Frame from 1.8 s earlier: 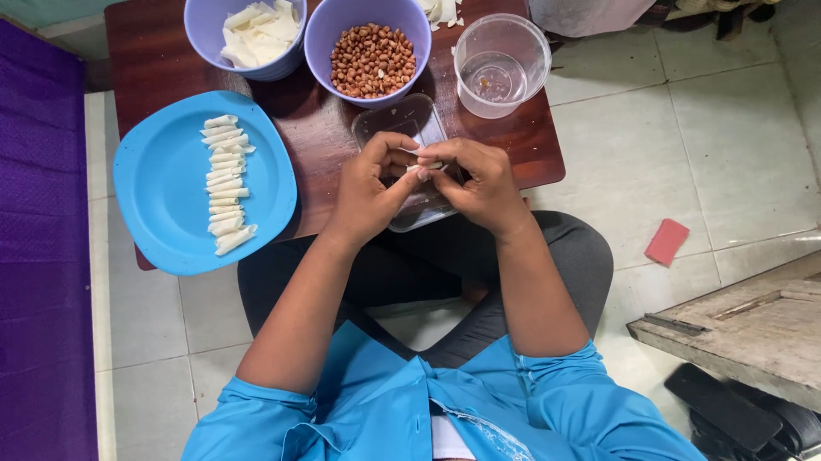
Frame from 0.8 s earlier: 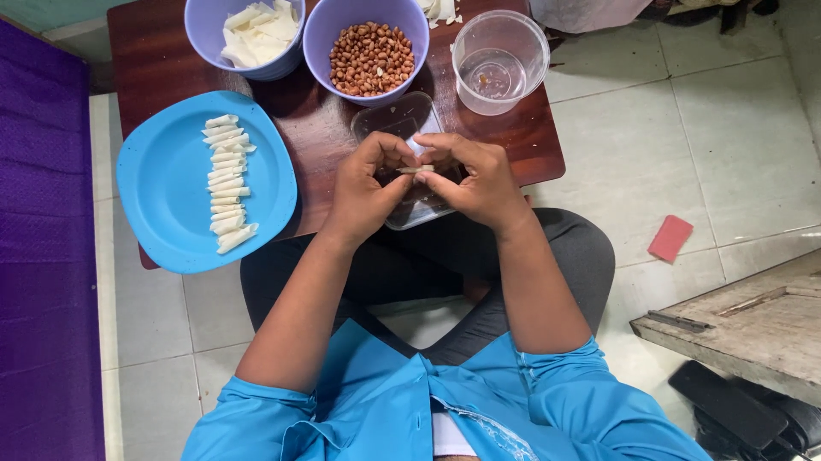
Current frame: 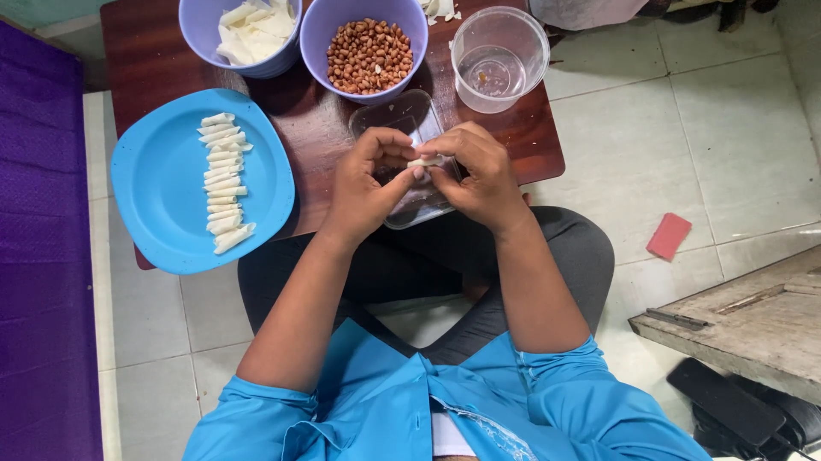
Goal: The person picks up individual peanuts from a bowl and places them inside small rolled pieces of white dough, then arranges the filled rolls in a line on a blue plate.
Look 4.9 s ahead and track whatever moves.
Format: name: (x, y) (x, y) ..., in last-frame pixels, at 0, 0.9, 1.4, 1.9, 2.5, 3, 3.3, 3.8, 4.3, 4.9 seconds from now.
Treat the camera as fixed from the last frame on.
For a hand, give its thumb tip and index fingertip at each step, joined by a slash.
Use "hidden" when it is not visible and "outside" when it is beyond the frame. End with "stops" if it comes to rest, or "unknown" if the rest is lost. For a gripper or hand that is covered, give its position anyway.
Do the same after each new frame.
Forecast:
small rolled white dough piece: (425, 161) (409, 161) (408, 160) stops
left hand: (425, 170)/(412, 140) (412, 171)/(396, 147) (414, 169)/(395, 148) (409, 166)/(386, 146) (402, 161)/(386, 147) (403, 160)/(388, 151) (402, 160)/(387, 151) (404, 161)/(386, 155) (406, 163)/(385, 159) (404, 163)/(380, 164)
right hand: (422, 161)/(417, 150) (422, 172)/(435, 139) (418, 172)/(429, 151) (414, 169)/(444, 180) (412, 175)/(424, 120) (410, 175)/(427, 173) (414, 177)/(431, 109) (414, 174)/(425, 152) (411, 179)/(446, 189) (410, 184)/(443, 189)

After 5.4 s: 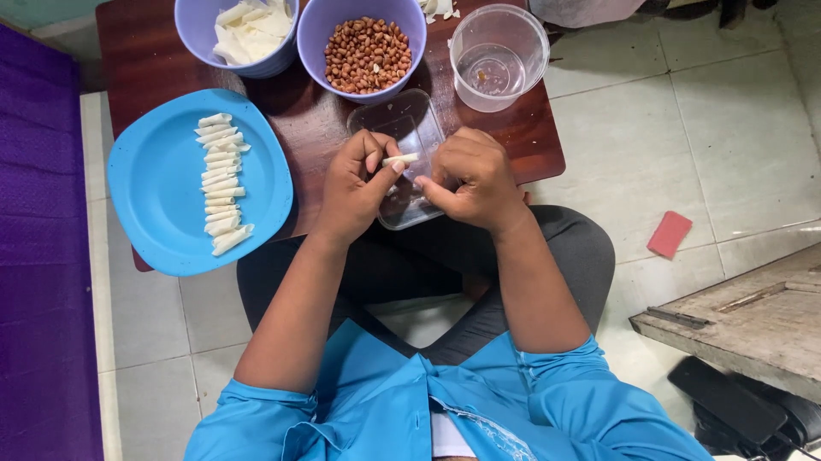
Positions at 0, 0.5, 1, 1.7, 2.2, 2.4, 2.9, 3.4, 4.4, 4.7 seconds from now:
small rolled white dough piece: (402, 159) (398, 159) (401, 159) (401, 159) (400, 160) (400, 159) (401, 159) (390, 185) (262, 237) (221, 233)
left hand: (404, 166)/(374, 177) (405, 167)/(373, 181) (404, 167)/(374, 183) (402, 168)/(372, 183) (404, 167)/(372, 184) (404, 167)/(372, 184) (401, 165)/(383, 189) (397, 186)/(385, 187) (263, 242)/(254, 234) (176, 256)/(160, 254)
right hand: (410, 177)/(438, 188) (406, 176)/(416, 163) (413, 173)/(429, 178) (409, 173)/(416, 156) (411, 175)/(417, 162) (413, 174)/(436, 176) (409, 167)/(421, 144) (395, 184)/(394, 177) (283, 236)/(274, 230) (245, 235)/(230, 229)

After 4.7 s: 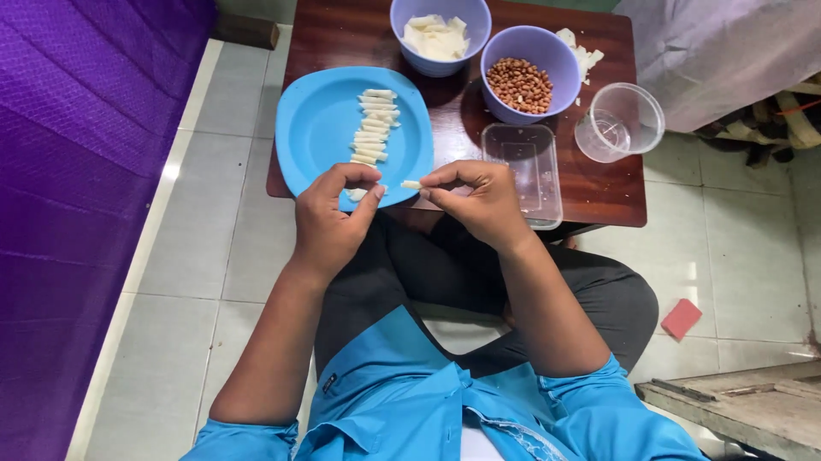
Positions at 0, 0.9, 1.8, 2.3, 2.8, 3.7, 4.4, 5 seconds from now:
left hand: (380, 187)/(378, 179) (345, 185)/(349, 160) (377, 176)/(373, 130) (531, 201)/(550, 152) (532, 194)/(540, 155) stops
right hand: (428, 194)/(424, 183) (358, 162)/(363, 173) (386, 180)/(388, 124) (546, 191)/(581, 139) (537, 197)/(566, 146) (522, 216)/(548, 158) (521, 214)/(555, 151) (528, 212)/(547, 159)

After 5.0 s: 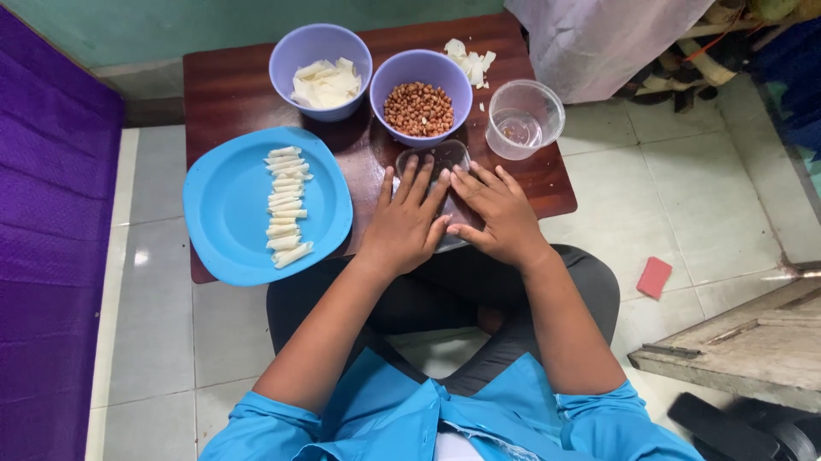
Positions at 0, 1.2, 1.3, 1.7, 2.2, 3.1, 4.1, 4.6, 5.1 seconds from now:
handful of peanuts: hidden hidden hidden hidden (425, 98) (428, 74) (423, 78) hidden hidden
left hand: (446, 219)/(444, 175) (420, 98)/(421, 83) (424, 98)/(424, 84) (421, 99)/(419, 91) (412, 115)/(411, 109) (417, 96)/(419, 91) (399, 91)/(397, 78) (388, 93)/(403, 85) (396, 102)/(401, 93)
right hand: (446, 232)/(449, 177) (432, 124)/(433, 108) (430, 123)/(436, 114) (431, 118)/(437, 113) (430, 109)/(433, 106) (435, 86)/(431, 89) (436, 98)/(421, 79) (445, 105)/(423, 80) (447, 104)/(430, 98)

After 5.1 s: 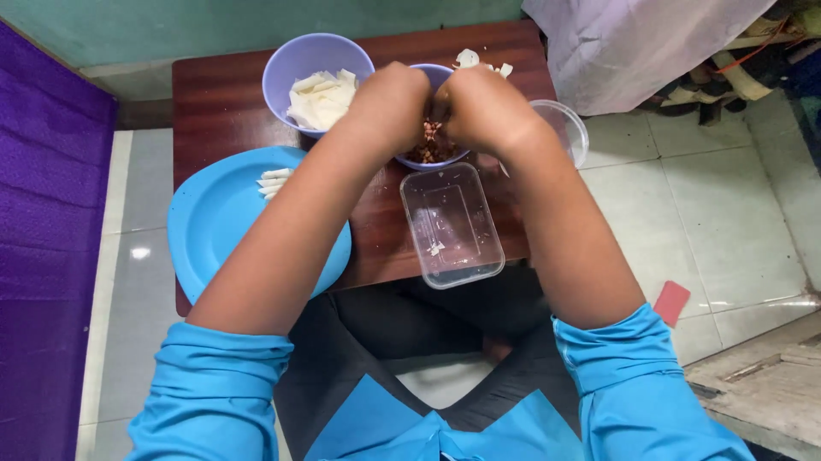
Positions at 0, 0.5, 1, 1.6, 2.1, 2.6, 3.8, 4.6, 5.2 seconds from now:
flat white dough square: hidden hidden hidden hidden hidden hidden (343, 152) (454, 237) (458, 230)
left hand: (405, 124)/(411, 114) (414, 136)/(414, 127) (420, 146)/(424, 127) (412, 138)/(417, 132) (404, 109)/(410, 77) (298, 93)/(302, 91) (338, 155)/(347, 137) (443, 243)/(460, 233) (451, 250)/(448, 215)
right hand: (460, 130)/(442, 122) (448, 135)/(444, 134) (447, 131)/(438, 132) (437, 146)/(436, 138) (438, 102)/(433, 98) (338, 95)/(326, 97) (358, 161)/(338, 135) (469, 241)/(462, 231) (474, 241)/(469, 225)

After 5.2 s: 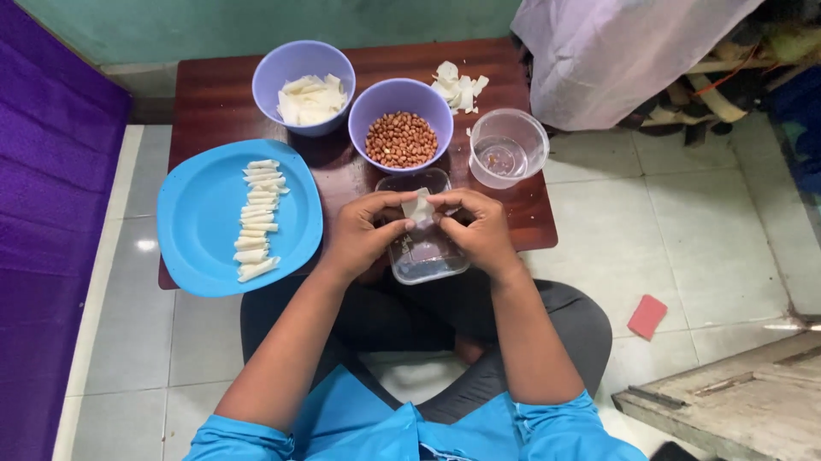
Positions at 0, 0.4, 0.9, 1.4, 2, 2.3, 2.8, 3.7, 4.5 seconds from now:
left hand: (414, 228)/(412, 196) (412, 233)/(408, 199) (410, 237)/(412, 204) (412, 230)/(410, 192) (412, 227)/(411, 211) (411, 223)/(407, 209) (408, 224)/(409, 217) (402, 195)/(417, 181) (386, 139)/(385, 140)
right hand: (435, 221)/(429, 205) (436, 223)/(428, 208) (437, 227)/(428, 212) (434, 229)/(432, 221) (431, 224)/(434, 220) (428, 225)/(432, 217) (427, 223)/(427, 217) (431, 172)/(427, 165) (411, 141)/(408, 138)

